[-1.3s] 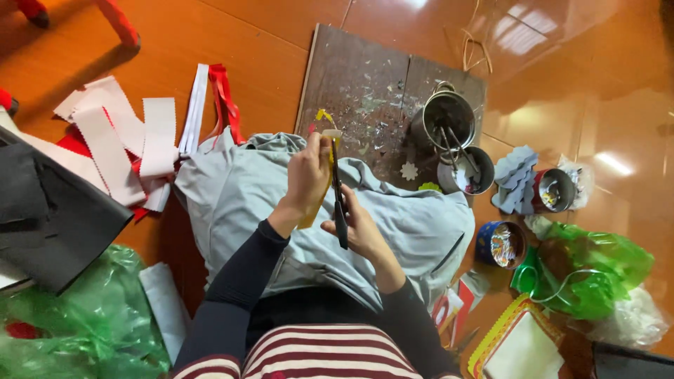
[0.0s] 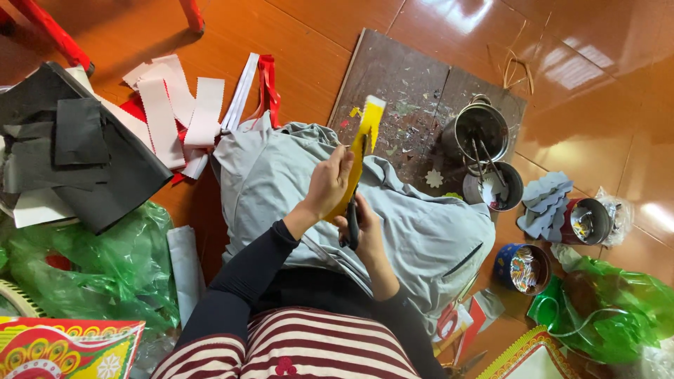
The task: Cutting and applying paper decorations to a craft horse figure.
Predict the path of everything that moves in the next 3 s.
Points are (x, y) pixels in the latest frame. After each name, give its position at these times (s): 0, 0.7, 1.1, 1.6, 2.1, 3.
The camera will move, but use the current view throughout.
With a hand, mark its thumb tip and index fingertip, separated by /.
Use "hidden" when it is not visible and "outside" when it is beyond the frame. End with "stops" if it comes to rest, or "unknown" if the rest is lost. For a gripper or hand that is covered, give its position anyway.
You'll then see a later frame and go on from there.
yellow paper strip: (358, 153) (342, 151) (343, 152) (339, 149) (332, 139) (237, 105)
black-handled scissors: (352, 211) (346, 212) (343, 208) (339, 211) (337, 212) (468, 333)
left hand: (351, 154)/(346, 158) (335, 151)/(334, 157) (335, 157)/(331, 165) (331, 152)/(328, 157) (332, 129)/(338, 131) (289, 147)/(288, 137)
right hand: (334, 219)/(344, 191) (328, 226)/(342, 189) (328, 225)/(337, 196) (326, 231)/(333, 198) (326, 232)/(341, 200) (459, 346)/(478, 323)

